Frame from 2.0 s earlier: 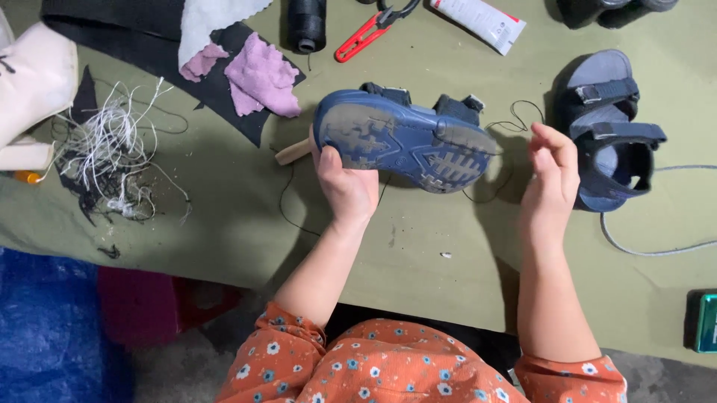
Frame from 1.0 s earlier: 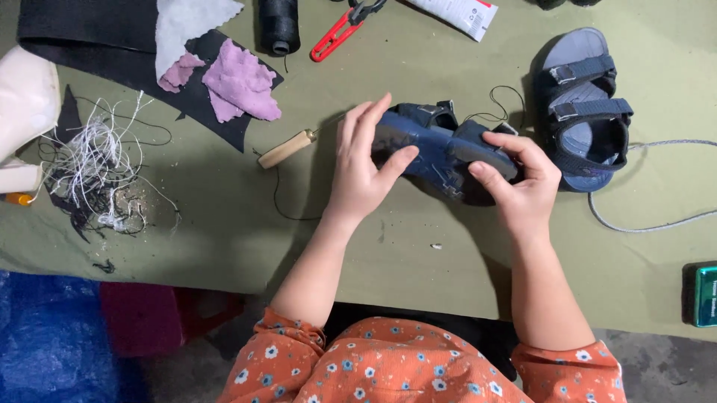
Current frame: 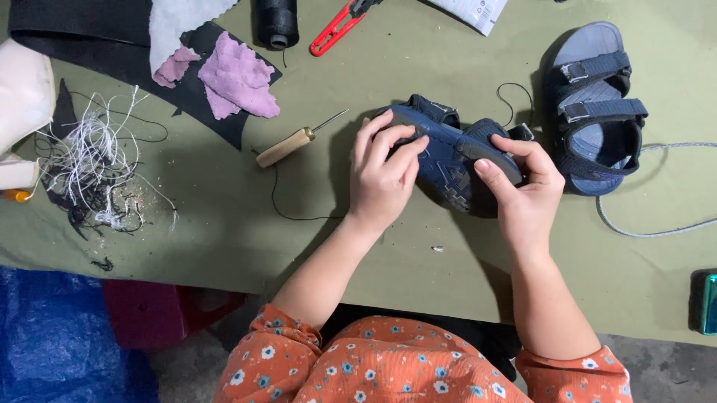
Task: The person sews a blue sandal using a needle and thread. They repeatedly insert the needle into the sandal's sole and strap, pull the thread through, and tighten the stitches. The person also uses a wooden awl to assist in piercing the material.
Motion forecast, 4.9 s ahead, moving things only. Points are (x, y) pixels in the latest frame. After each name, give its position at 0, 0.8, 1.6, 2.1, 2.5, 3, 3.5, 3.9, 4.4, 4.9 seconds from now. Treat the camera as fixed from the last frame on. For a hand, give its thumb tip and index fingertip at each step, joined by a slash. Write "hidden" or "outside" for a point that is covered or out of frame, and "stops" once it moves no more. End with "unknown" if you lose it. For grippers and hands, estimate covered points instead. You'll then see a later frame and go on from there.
blue strap sandal: (448, 154) (443, 158) (446, 148) (440, 157) (440, 159) (441, 158) (442, 154) (449, 148) (420, 145) (417, 147)
left hand: (414, 143)/(421, 139) (410, 142)/(405, 145) (381, 126)/(362, 149) (410, 136)/(394, 111) (371, 122)/(388, 112) (371, 126)/(390, 113) (372, 126)/(379, 99) (394, 147)/(389, 99) (369, 185)/(344, 147) (379, 193)/(350, 168)
right hand: (478, 159)/(497, 137) (463, 171)/(486, 148) (477, 157)/(495, 136) (474, 159)/(491, 134) (483, 158)/(494, 133) (490, 157)/(500, 133) (499, 151)/(502, 129) (507, 148)/(514, 122) (520, 146)/(527, 117) (443, 150)/(459, 130)

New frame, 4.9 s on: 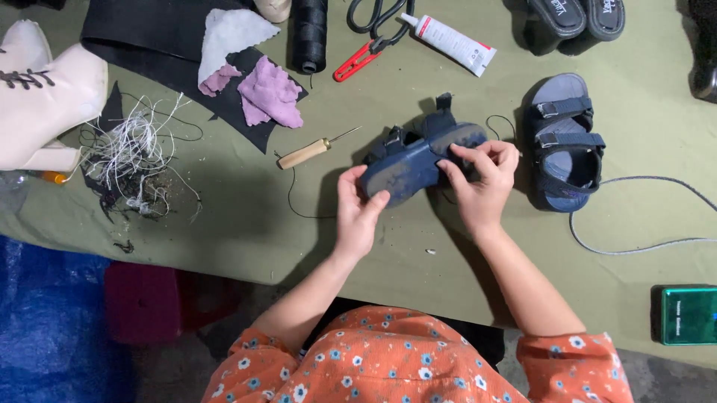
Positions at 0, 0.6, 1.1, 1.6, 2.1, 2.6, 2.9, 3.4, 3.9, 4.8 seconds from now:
blue strap sandal: (421, 157) (442, 179) (427, 178) (429, 173) (422, 179) (426, 176) (445, 173) (435, 198) (428, 187) (436, 187)
black sewing thread: (318, 217) (318, 217) (318, 217) (318, 217) (318, 217) (318, 217) (365, 123) (403, 110) (296, 168) (356, 179)
left hand: (386, 193)/(363, 171) (407, 241)/(405, 236) (416, 174)/(407, 184) (416, 145)/(418, 143) (393, 146)/(389, 142) (398, 142)/(405, 123) (446, 147)/(438, 102) (453, 124)/(470, 95) (134, 111)/(147, 83) (316, 155)/(309, 143)
right hand: (442, 160)/(456, 144) (478, 189)/(481, 190) (487, 183)/(482, 191) (509, 161)/(501, 171) (503, 160)/(497, 170) (497, 166)/(514, 150) (430, 208)/(478, 166) (454, 178)/(467, 152) (486, 155)/(495, 179) (430, 242)/(438, 213)

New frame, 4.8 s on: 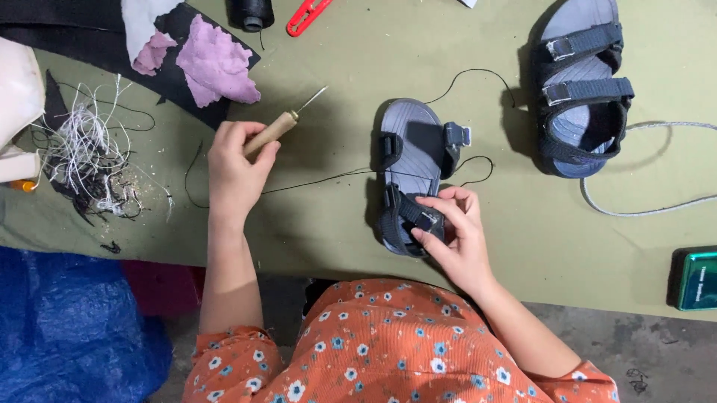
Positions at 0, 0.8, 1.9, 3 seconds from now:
wooden-handled awl: (278, 128) (374, 190) (394, 193) (433, 182)
left hand: (275, 143)/(263, 131) (402, 186)/(399, 209) (436, 178)/(416, 210) (472, 159)/(443, 196)
right hand: (412, 233)/(420, 200) (410, 246)/(411, 220) (407, 248)/(412, 219) (493, 244)/(488, 208)

